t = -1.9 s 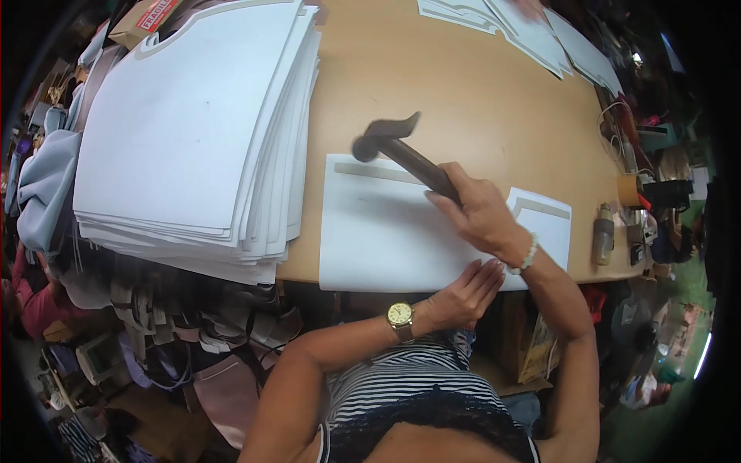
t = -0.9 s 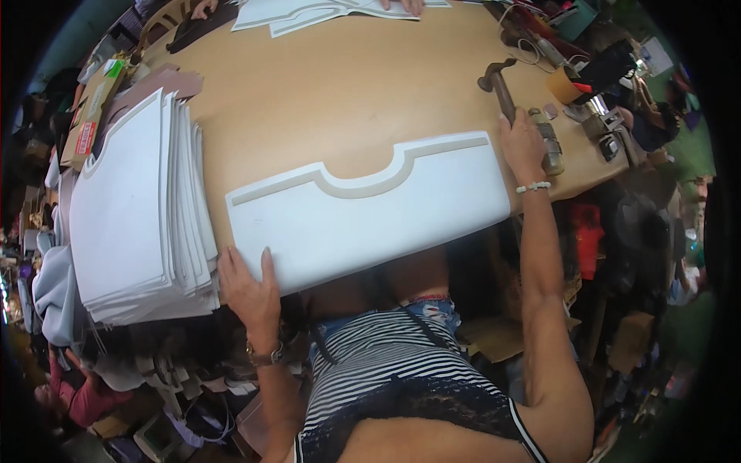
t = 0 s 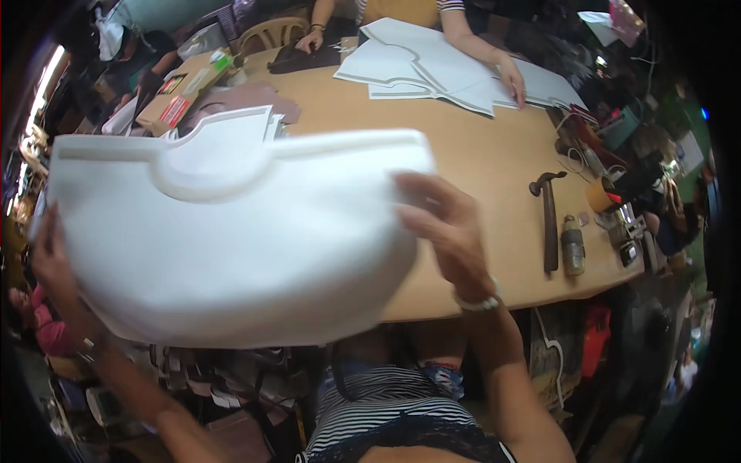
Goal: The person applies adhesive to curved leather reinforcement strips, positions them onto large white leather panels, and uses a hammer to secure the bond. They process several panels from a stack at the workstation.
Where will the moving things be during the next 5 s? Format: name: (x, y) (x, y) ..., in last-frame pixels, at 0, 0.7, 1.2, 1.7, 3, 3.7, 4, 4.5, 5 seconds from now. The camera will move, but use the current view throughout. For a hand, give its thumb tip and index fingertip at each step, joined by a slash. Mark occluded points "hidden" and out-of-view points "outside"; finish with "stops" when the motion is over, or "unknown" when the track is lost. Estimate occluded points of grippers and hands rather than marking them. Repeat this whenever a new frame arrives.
white leather panel with beige trim: (226, 237) (197, 193) stops
plain white leather panel with pink reverse: (238, 454) (238, 454) (238, 454) (238, 454) (238, 454) (238, 454) (240, 455) (241, 447) (225, 410)
left hand: (50, 221)/(47, 203) (185, 204)/(168, 189) (207, 212)/(185, 194) (194, 202)/(180, 189) (162, 210)/(158, 200) (266, 426)/(258, 437) (266, 437)/(252, 444) (272, 441)/(256, 442) (224, 407)/(221, 401)
right hand: (393, 211)/(388, 176) (323, 201)/(324, 169) (473, 266)/(485, 245) (480, 255)/(483, 250) (390, 259)/(391, 275) (413, 238)/(425, 256) (421, 240)/(425, 247) (390, 257)/(411, 263) (335, 295)/(344, 283)

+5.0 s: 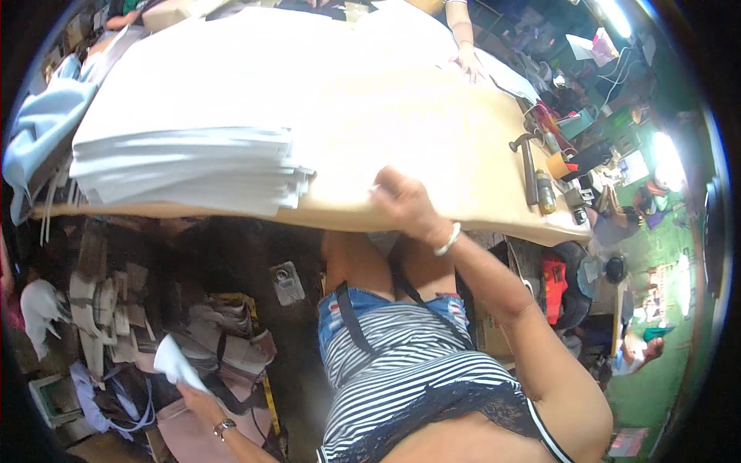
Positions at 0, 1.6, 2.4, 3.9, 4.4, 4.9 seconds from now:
plain white leather panel with pink reverse: (191, 388) (463, 176) (420, 186) stops
glue squeeze bottle with yellow nozzle: (545, 192) (545, 192) (545, 192) (542, 190) (542, 191) (573, 203)
curved beige reinforcement strip: hidden hidden (567, 270) (542, 290) (540, 289) (553, 286)
left hand: (187, 386)/(182, 380) (426, 116)/(443, 97) (477, 216)/(486, 211) (502, 275)/(506, 273) (500, 276)/(504, 275) (525, 275)/(529, 274)
right hand: (368, 192)/(373, 184) (518, 163)/(539, 152) (542, 225)/(548, 220) (527, 190)/(546, 194) (526, 191)/(545, 196) (560, 216)/(577, 219)

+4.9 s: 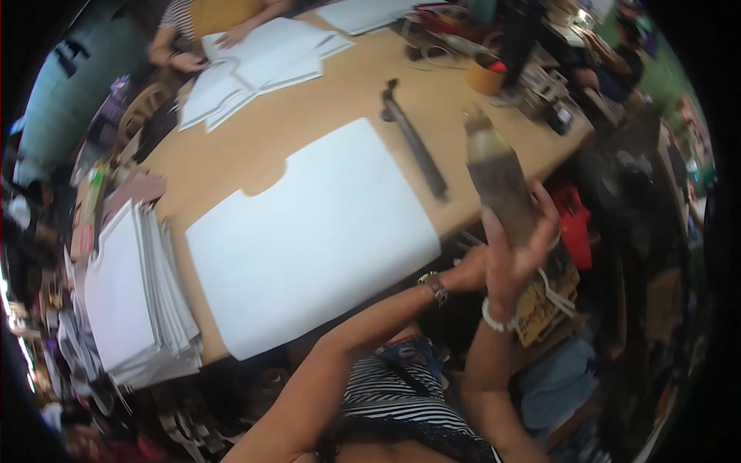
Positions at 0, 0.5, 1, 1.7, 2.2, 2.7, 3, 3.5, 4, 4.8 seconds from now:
glue squeeze bottle with yellow nozzle: (499, 179) (475, 236) (406, 192) (398, 182) (400, 177) (378, 207) (346, 248) (394, 215) (382, 232) (340, 235)
curved beige reinforcement strip: (544, 278) (337, 210) (252, 269) (254, 269) (257, 269) (261, 268) (263, 268) (292, 223) stops
left hand: (505, 268)/(513, 262) (293, 301)/(302, 284) (246, 343)/(249, 331) (246, 343)/(249, 332) (246, 344)/(249, 333) (247, 345)/(249, 333) (246, 345)/(248, 333) (262, 304)/(262, 296) (276, 368)/(276, 367) (279, 338)/(280, 337)
right hand: (486, 212)/(532, 185) (485, 271)/(543, 223) (434, 192)/(454, 166) (417, 176)/(441, 153) (418, 167)/(437, 148) (397, 197)/(416, 170) (369, 239)/(387, 207) (420, 219)/(438, 197) (400, 240)/(426, 215) (358, 244)/(378, 213)

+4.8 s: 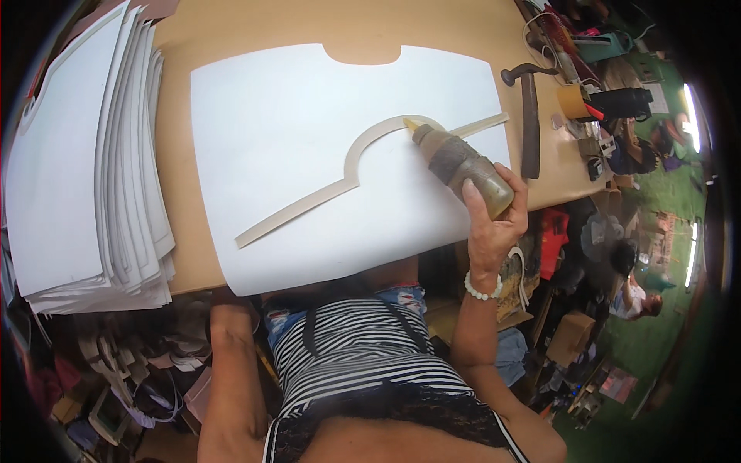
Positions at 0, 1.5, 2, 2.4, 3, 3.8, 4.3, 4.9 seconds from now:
glue squeeze bottle with yellow nozzle: (463, 169) (309, 276) (502, 158) (517, 159) (516, 155) (521, 155) (524, 268) (493, 306)
curved beige reinforcement strip: (384, 126) (384, 126) (384, 126) (396, 118) (350, 6) (355, 11) stops
left hand: (239, 247)/(238, 245) (262, 318)/(259, 307) (329, 269)/(333, 258) (368, 135)/(384, 102) (337, 0)/outside (414, 72)/(421, 63) (511, 227)/(514, 228) (500, 255)/(500, 250)
right hand: (465, 185)/(495, 165) (326, 298)/(338, 262) (529, 174)/(495, 155) (535, 170)/(518, 145) (534, 169)/(521, 148) (539, 171)/(525, 147) (534, 276)/(531, 255) (500, 315)/(493, 295)

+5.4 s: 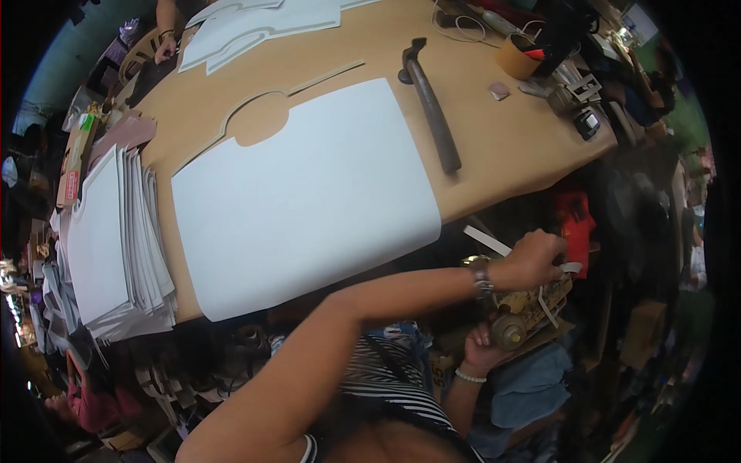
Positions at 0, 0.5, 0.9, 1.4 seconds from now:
glue squeeze bottle with yellow nozzle: (507, 332) (472, 255) (439, 169) (411, 158)
curved beige reinforcement strip: (556, 266) (274, 208) (270, 225) (278, 223)
left hand: (556, 271)/(557, 259) (227, 252)/(229, 235) (206, 273)/(199, 253) (122, 169)/(111, 160)
right hand: (524, 335)/(505, 306) (500, 279)/(495, 245) (475, 183)/(474, 162) (449, 172)/(440, 154)

